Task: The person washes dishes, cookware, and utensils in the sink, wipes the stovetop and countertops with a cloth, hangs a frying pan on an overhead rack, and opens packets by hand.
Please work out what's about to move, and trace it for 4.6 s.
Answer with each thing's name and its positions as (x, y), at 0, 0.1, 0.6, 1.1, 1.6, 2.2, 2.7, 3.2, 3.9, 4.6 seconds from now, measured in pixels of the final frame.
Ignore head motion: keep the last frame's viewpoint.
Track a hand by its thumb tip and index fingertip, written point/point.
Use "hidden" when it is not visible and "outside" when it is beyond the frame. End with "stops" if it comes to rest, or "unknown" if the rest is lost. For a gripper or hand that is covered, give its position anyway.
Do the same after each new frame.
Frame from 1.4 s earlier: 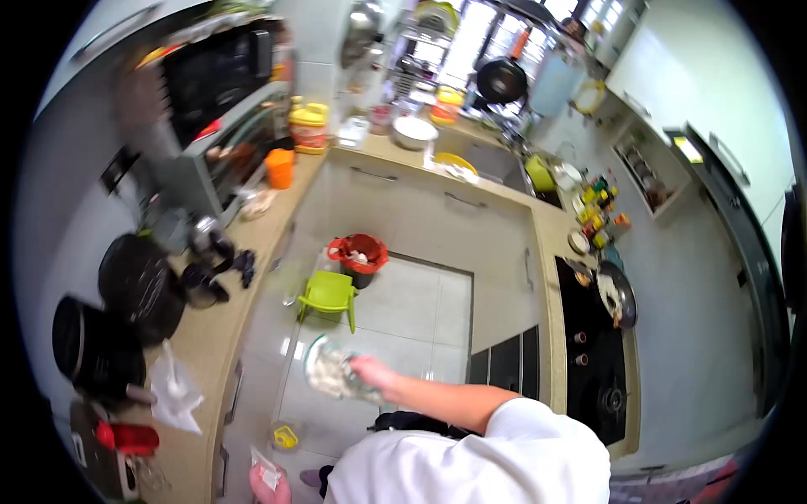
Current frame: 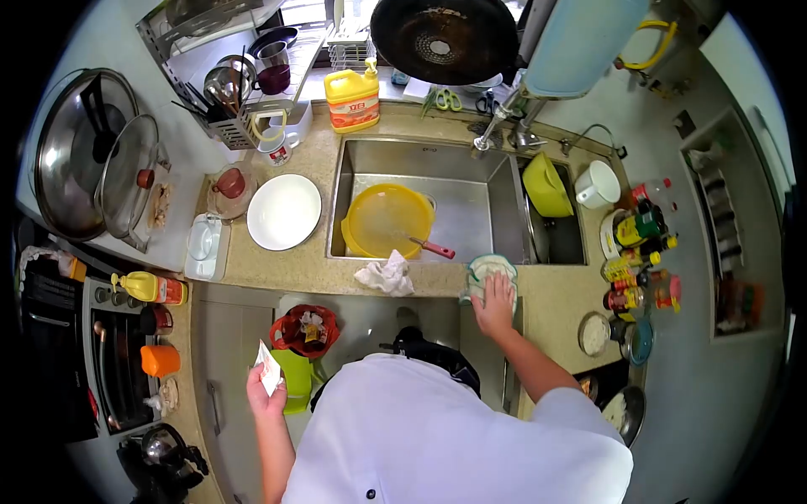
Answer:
white cloth: (386, 273) (386, 273) (376, 266) (378, 213) (499, 215) (505, 273) (510, 269) (510, 269) hidden hidden
white printed packet: (267, 368) (280, 354) (300, 305) (289, 303) (340, 271) (396, 251) (412, 257) (346, 300) (338, 476) outside
left hand: (261, 363)/(265, 356) (273, 348)/(276, 345) (290, 299)/(294, 292) (278, 298)/(285, 292) (324, 261)/(338, 258) (373, 237)/(391, 238) (391, 247)/(407, 244) (328, 300)/(338, 284) (329, 484)/(327, 471) outside/(330, 502)
right hand: (474, 295)/(488, 275) (470, 285)/(482, 265) (362, 271)/(365, 263) (375, 219)/(375, 209) (492, 236)/(487, 229) (480, 286)/(490, 261) (461, 264)/(470, 235) (348, 324)/(342, 308) (287, 330)/(293, 335) outside

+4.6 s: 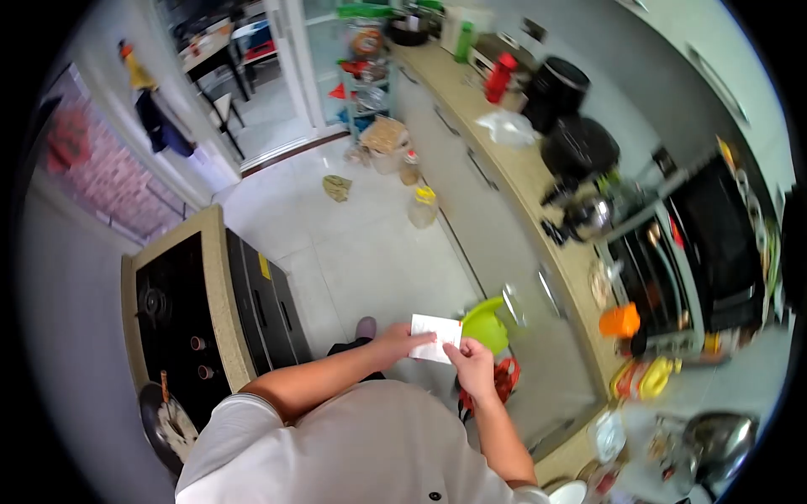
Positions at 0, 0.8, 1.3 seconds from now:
white printed packet: (435, 338) (260, 200) (225, 170)
left hand: (431, 335)/(435, 337) (257, 197)/(260, 200) (224, 167)/(225, 173)
right hand: (444, 348)/(444, 345) (442, 281)/(444, 277) (360, 137)/(365, 139)

